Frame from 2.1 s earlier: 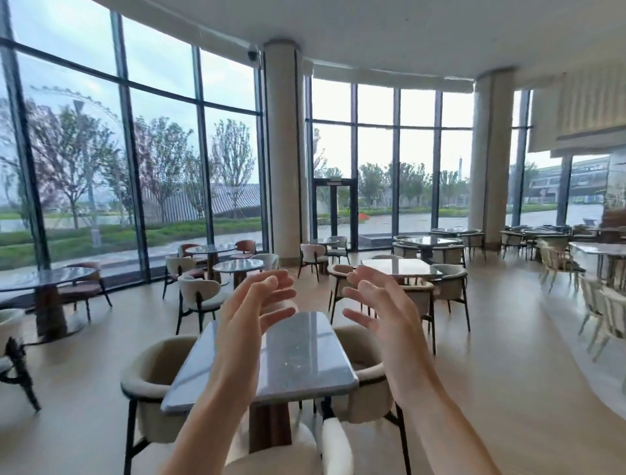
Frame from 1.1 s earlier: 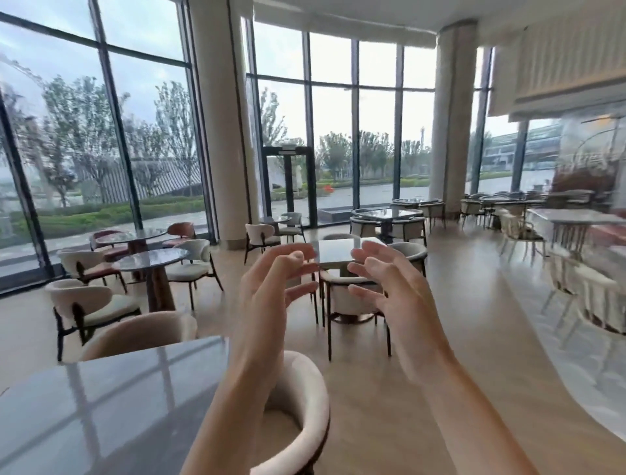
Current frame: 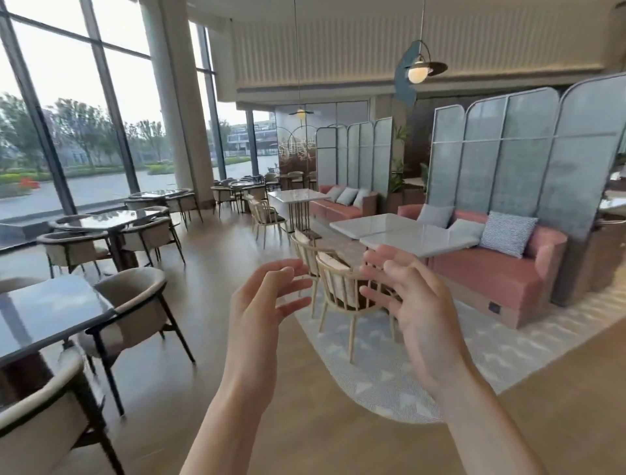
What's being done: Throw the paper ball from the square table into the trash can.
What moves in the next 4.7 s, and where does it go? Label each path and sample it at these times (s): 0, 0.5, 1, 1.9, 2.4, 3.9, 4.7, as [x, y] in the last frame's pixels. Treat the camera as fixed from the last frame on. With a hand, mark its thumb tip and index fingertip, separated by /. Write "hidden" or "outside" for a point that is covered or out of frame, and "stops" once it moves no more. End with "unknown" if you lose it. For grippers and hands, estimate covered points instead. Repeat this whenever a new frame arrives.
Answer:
left hand: [288, 275]/[308, 265] [271, 197]/[278, 194] [236, 188]/[239, 186] [223, 167]/[226, 166] [200, 175]/[202, 174] [132, 195]/[132, 193] [118, 178]/[119, 178]
right hand: [383, 268]/[369, 253] [319, 201]/[315, 196] [267, 187]/[263, 184] [241, 168]/[239, 166] [213, 172]/[211, 172] [136, 191]/[133, 190] [127, 177]/[125, 177]

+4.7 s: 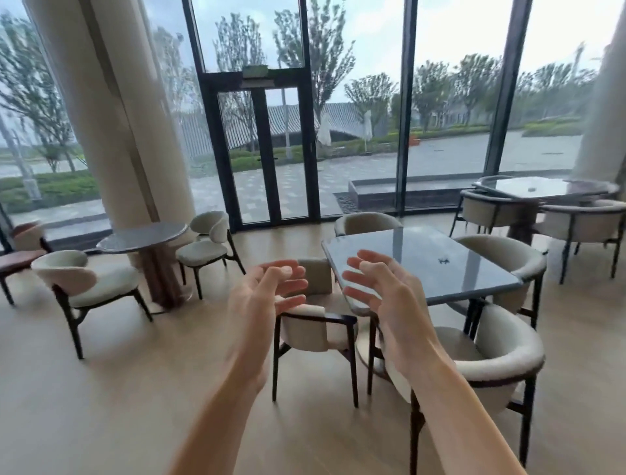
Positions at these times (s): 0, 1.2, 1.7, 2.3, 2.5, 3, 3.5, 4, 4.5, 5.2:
crumpled white paper ball: [444, 261] [444, 261] [444, 261] [444, 261] [444, 261] [449, 265] [462, 224] [482, 161] [556, 159] [552, 199]
left hand: [283, 274]/[298, 267] [529, 234]/[539, 232] [509, 218]/[517, 216] [472, 206]/[477, 204] [455, 233]/[457, 231] [451, 259]/[447, 259] [440, 208]/[439, 206] [491, 155]/[490, 154] [580, 151]/[577, 148] [609, 201]/[598, 186]
right hand: [360, 265]/[356, 255] [602, 238]/[601, 234] [554, 219]/[552, 214] [490, 210]/[487, 206] [468, 233]/[464, 230] [453, 261]/[446, 262] [443, 207]/[437, 206] [490, 158]/[497, 152] [568, 160]/[582, 151] [563, 188]/[573, 186]

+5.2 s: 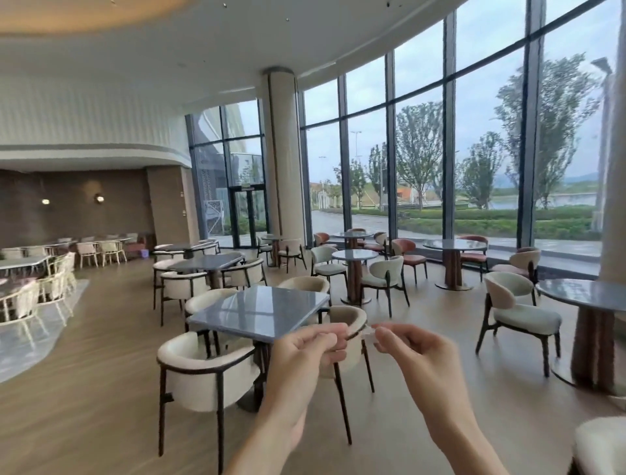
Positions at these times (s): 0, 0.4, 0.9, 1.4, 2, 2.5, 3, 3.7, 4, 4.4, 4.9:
crumpled white paper ball: [370, 335] [221, 306] [139, 283] [125, 264] [102, 262] [99, 255] [106, 254] [113, 253] stops
left hand: [331, 339]/[351, 332] [177, 308]/[190, 300] [88, 281]/[98, 275] [87, 262]/[94, 257] [66, 260]/[72, 257] [68, 254]/[73, 251] [78, 252]/[82, 250] [90, 251]/[93, 249] [95, 254]/[98, 252] [97, 247]/[99, 245] [98, 250]/[101, 248]
right hand: [376, 332]/[371, 332] [211, 306]/[214, 303] [138, 283]/[131, 278] [120, 264]/[119, 261] [100, 262]/[98, 259] [96, 255]/[95, 254] [104, 254]/[104, 253] [111, 252]/[109, 251] stops

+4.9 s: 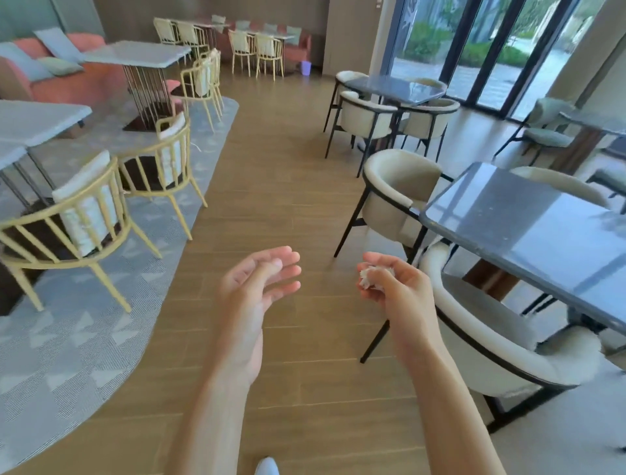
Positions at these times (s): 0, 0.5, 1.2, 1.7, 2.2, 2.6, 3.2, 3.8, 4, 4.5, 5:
crumpled white paper ball: [375, 277] [323, 137] [327, 90] [324, 61] [336, 53] [334, 50] [325, 36] [318, 30] [316, 33] [312, 26] [304, 26]
left hand: [274, 265]/[293, 255] [273, 131]/[284, 128] [294, 77]/[300, 75] [299, 50]/[303, 47] [309, 46]/[313, 44] [313, 43]/[316, 40] [307, 32]/[310, 30] [303, 26]/[305, 24] [302, 27]/[304, 25] [300, 20]/[302, 19] [294, 22]/[296, 20]
right hand: [370, 277]/[362, 259] [320, 139]/[316, 129] [325, 91]/[322, 86] [323, 62]/[321, 58] [334, 53]/[332, 50] [333, 50]/[332, 48] [324, 36]/[323, 35] [316, 30]/[315, 29] [314, 33]/[314, 32] [312, 25]/[311, 25] [303, 26]/[302, 24]

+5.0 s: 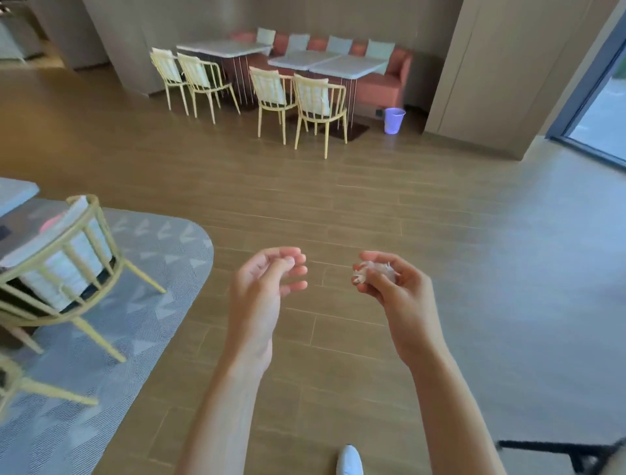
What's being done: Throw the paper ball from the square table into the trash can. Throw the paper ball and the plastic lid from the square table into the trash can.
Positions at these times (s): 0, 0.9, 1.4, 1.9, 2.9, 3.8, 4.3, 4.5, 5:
crumpled white paper ball: [375, 272] [242, 100] [196, 86] [151, 73] [45, 66] [7, 129] [35, 182] [46, 196] [53, 200]
left hand: [285, 262]/[299, 256] [200, 84]/[204, 78] [161, 78]/[164, 76] [121, 65]/[125, 63] [14, 65]/[17, 60] [8, 129]/[9, 131] [41, 180]/[41, 184] [52, 197]/[49, 199] [37, 196]/[37, 199]
right hand: [367, 273]/[358, 261] [246, 98]/[236, 92] [200, 86]/[191, 78] [151, 73]/[147, 68] [41, 65]/[40, 64] [8, 128]/[7, 128] [39, 178]/[38, 178] [47, 193]/[46, 191] [34, 192]/[34, 196]

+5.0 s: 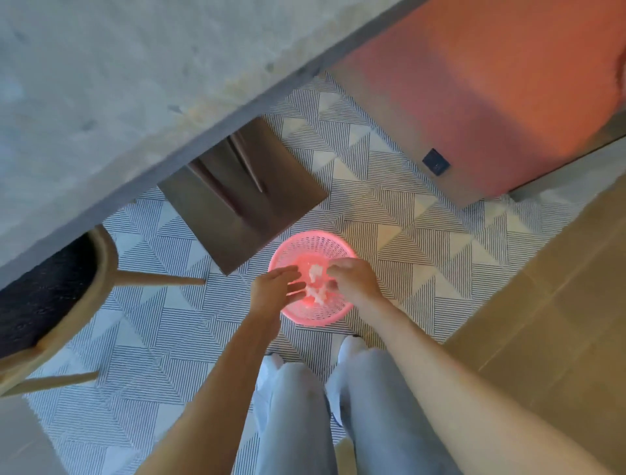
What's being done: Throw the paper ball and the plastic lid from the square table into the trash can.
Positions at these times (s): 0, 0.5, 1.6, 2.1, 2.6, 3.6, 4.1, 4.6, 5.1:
left hand: [295, 279]/[298, 273] outside/[33, 116] unknown
right hand: [331, 273]/[327, 266] [266, 30]/[223, 42] unknown

